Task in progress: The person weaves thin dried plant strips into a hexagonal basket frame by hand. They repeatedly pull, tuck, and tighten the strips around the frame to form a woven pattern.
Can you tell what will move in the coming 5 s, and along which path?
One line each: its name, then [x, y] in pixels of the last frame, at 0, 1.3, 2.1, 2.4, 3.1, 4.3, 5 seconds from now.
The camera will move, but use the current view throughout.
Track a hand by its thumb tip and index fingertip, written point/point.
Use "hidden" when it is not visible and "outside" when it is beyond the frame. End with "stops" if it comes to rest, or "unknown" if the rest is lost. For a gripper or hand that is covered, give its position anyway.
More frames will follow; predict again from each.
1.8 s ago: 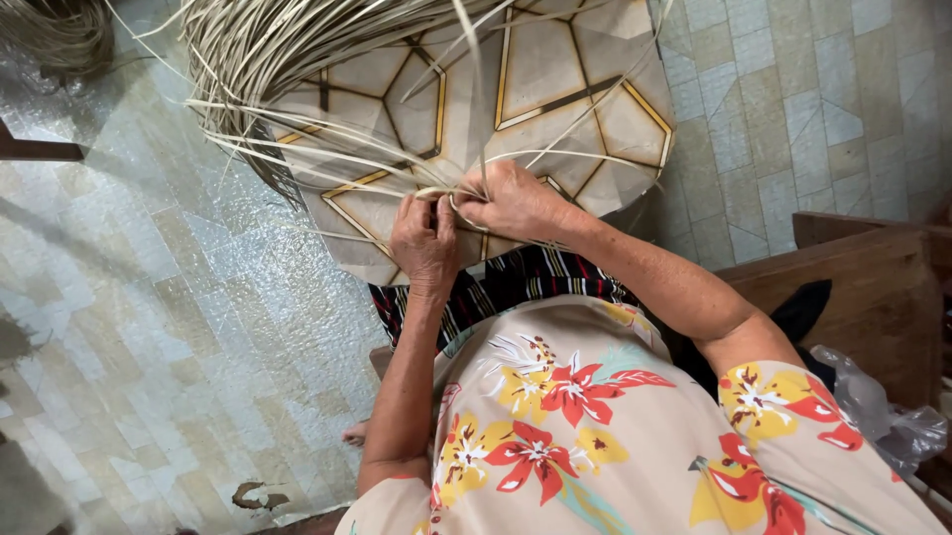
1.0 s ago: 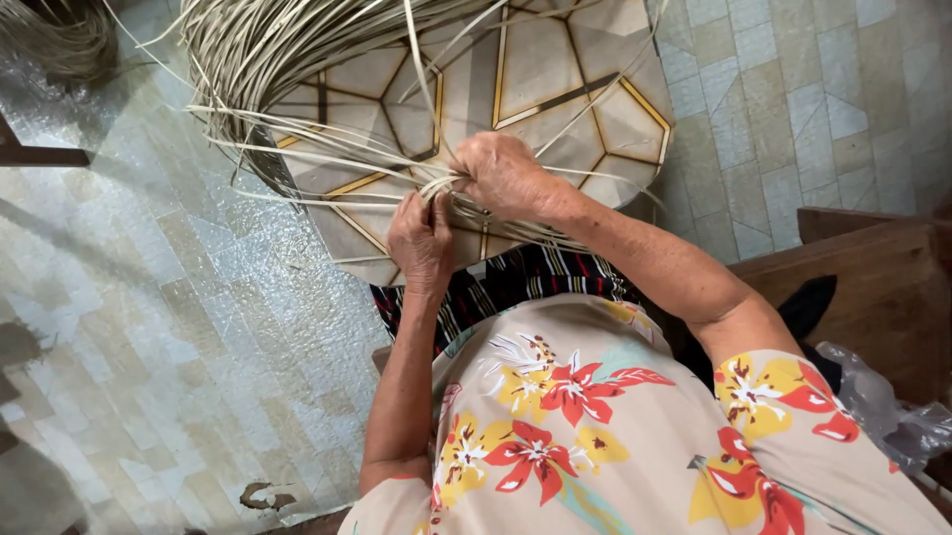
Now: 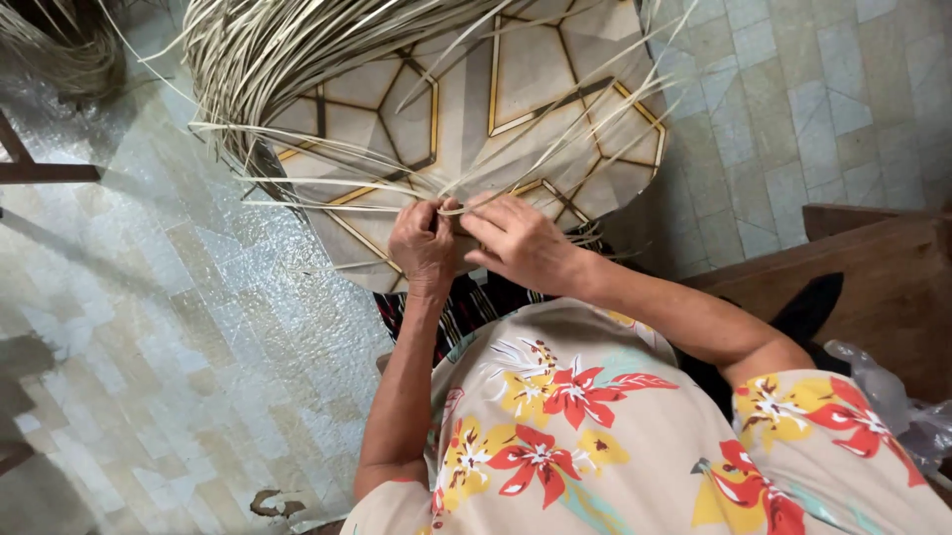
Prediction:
partly woven bunch of dried strips: [454, 210] [455, 211] [451, 231] [461, 222] [452, 200] stops
left hand: [452, 201]/[444, 208] [445, 216]/[441, 211] [446, 209]/[427, 193] outside [439, 203]/[439, 206] stops
right hand: [459, 251]/[457, 220] [465, 219]/[462, 216] [460, 242]/[464, 244] [476, 224]/[491, 227] [457, 211]/[474, 219] [397, 51]/[407, 52] outside

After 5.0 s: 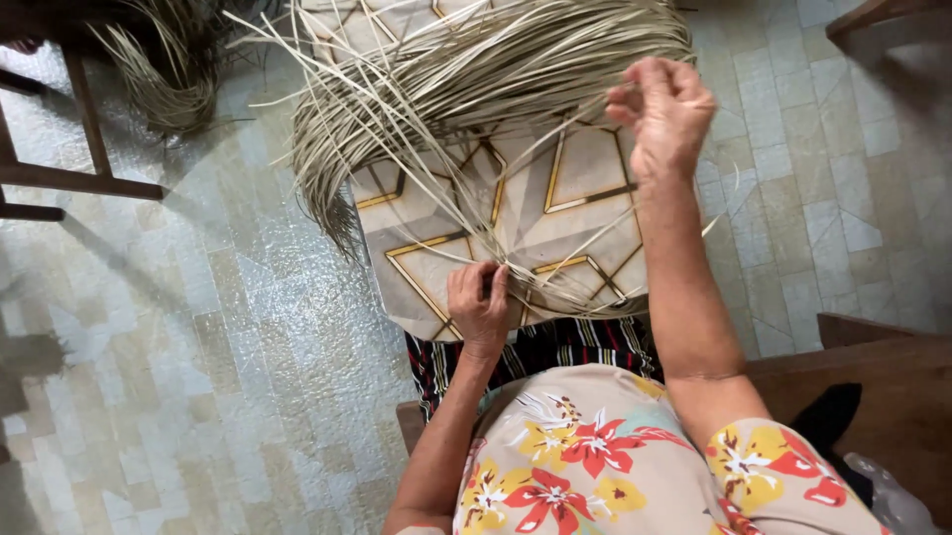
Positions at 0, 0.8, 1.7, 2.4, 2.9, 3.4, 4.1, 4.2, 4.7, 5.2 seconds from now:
single thin dried strip: [613, 101] [467, 276] [534, 313] [546, 281] [524, 272] [538, 268] [516, 268] [518, 272] [520, 270] [513, 265]
left hand: [504, 266]/[495, 269] [433, 264]/[445, 276] [385, 202]/[382, 202] [484, 237]/[471, 216] [524, 278]/[525, 278] [492, 312]/[489, 319] [512, 273]/[515, 274] [506, 277]/[508, 279] [444, 255]/[450, 248] [502, 283]/[499, 288]
right hand: [642, 59]/[641, 67] [480, 346]/[488, 345] [686, 390]/[673, 378] [593, 290]/[592, 294] [537, 262]/[548, 269] [708, 176]/[669, 159] [518, 273]/[525, 278] [526, 281]/[528, 285] [561, 278]/[558, 279] [530, 252]/[547, 258]

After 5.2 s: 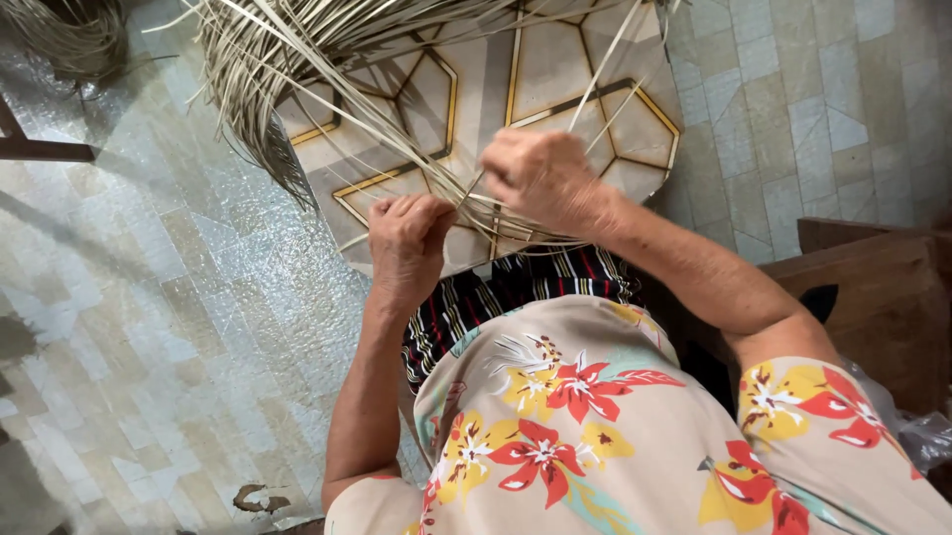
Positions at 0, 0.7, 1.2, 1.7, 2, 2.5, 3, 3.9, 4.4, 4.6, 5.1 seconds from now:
left hand: [457, 212]/[454, 218] [439, 220]/[441, 217] [454, 213]/[453, 204] [454, 210]/[452, 204] [455, 204]/[450, 198] [455, 206]/[451, 201] [455, 204]/[451, 196] [456, 201]/[453, 196] [452, 200]/[448, 201] [451, 203]/[447, 201] [459, 200]/[454, 198]
right hand: [487, 175]/[506, 180] [519, 197]/[513, 193] [467, 227]/[473, 220] [464, 200]/[450, 202] [451, 200]/[435, 183] [465, 199]/[462, 201] [458, 190]/[451, 195] [459, 188]/[453, 192] [456, 213]/[467, 209] [458, 221]/[465, 213] [469, 204]/[488, 206]

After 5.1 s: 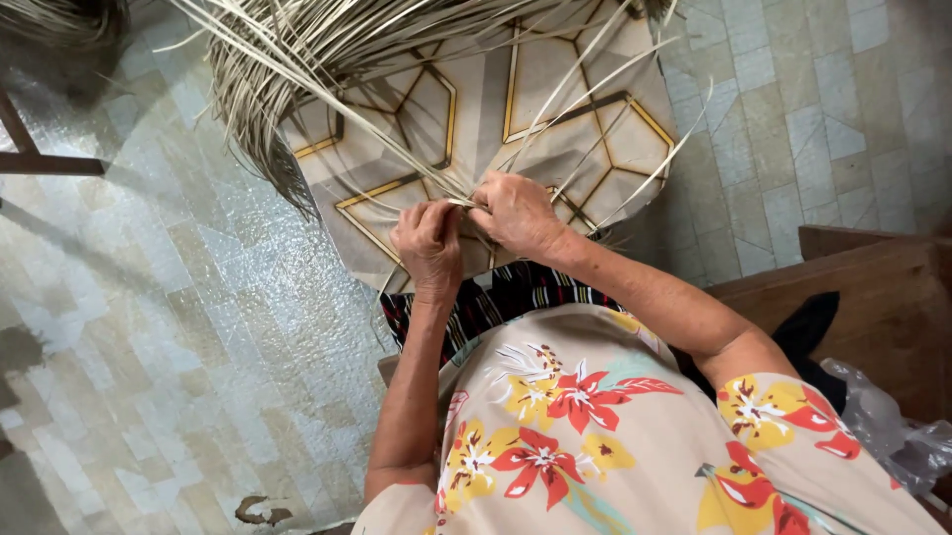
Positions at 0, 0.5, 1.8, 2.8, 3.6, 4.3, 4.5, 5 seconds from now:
left hand: [460, 208]/[456, 207] [455, 204]/[453, 200] [449, 200]/[443, 206] [456, 198]/[448, 200] [458, 194]/[449, 206] [454, 200]/[444, 203] [459, 197]/[444, 212] [442, 192]/[436, 203]
right hand: [470, 213]/[489, 214] [469, 214]/[471, 209] [445, 187]/[444, 189] [473, 208]/[481, 211] [468, 184]/[467, 178] [716, 124]/[729, 115] [727, 132]/[864, 57] [464, 230]/[459, 219]

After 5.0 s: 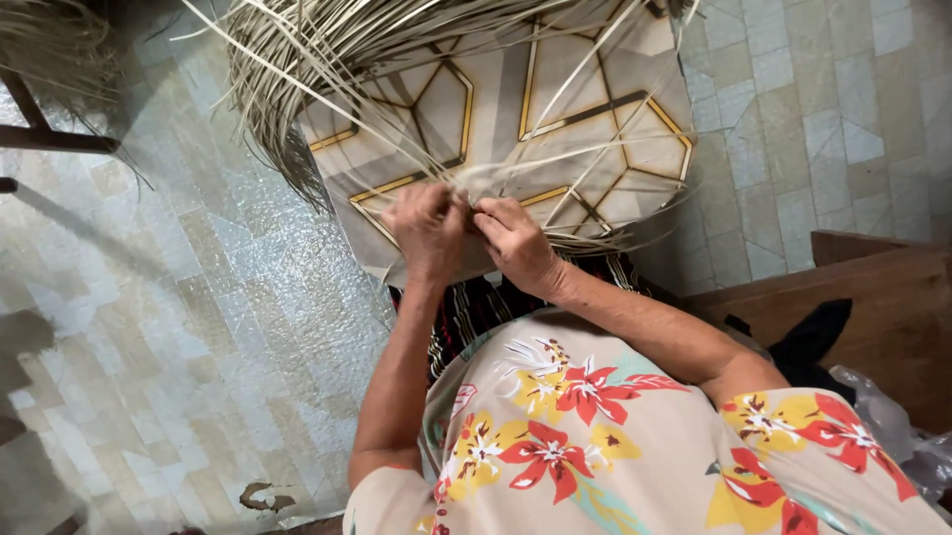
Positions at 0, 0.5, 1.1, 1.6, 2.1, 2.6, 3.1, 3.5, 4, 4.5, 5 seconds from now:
partly woven bunch of dried strips: [467, 205] [461, 216] [454, 221] [467, 219] [474, 221] [480, 223] [506, 224] [483, 205] [478, 209] [478, 201] [473, 207]
left hand: [454, 189]/[448, 200] [436, 196]/[426, 208] [444, 211]/[440, 212] [458, 215]/[450, 220] [467, 227]/[462, 229] [479, 195]/[457, 175] [314, 61]/[341, 58] [371, 131]/[335, 140] [469, 205]/[462, 207] [473, 198]/[462, 211] [471, 196]/[461, 207]
right hand: [475, 228]/[470, 217] [471, 221]/[470, 218] [468, 232]/[458, 234] [587, 158]/[582, 153] [485, 200]/[480, 228] [480, 235]/[493, 239] [514, 232]/[523, 238] [485, 215]/[505, 227] [485, 218]/[500, 229] [491, 186]/[507, 194] [460, 65]/[462, 74]

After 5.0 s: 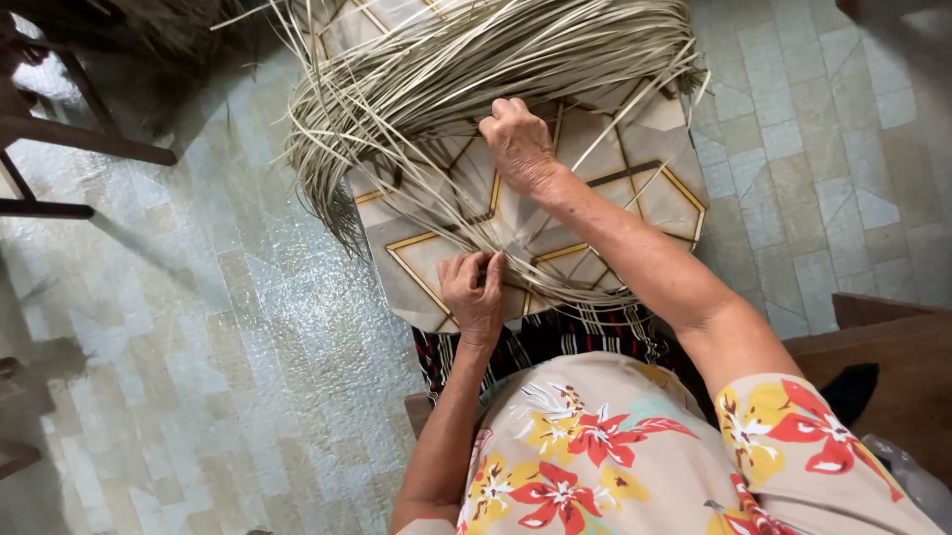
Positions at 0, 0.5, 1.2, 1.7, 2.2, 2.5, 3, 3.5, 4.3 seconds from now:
single thin dried strip: hidden [661, 83] [496, 271] [491, 257] [497, 253] [523, 245] [536, 262] [536, 234] hidden
left hand: [503, 249]/[493, 258] [483, 257]/[471, 250] [451, 233]/[454, 240] [371, 195]/[362, 194] [330, 192]/[324, 196] [426, 226]/[415, 214] [530, 267]/[534, 261] [458, 284]/[460, 288] [490, 273]/[488, 270]
right hand: [495, 134]/[497, 141] [735, 87]/[733, 87] [522, 304]/[515, 307] [611, 327]/[610, 328] [688, 334]/[677, 326] [593, 287]/[593, 286] [544, 267]/[540, 266] [681, 143]/[676, 147] [517, 287]/[510, 283]

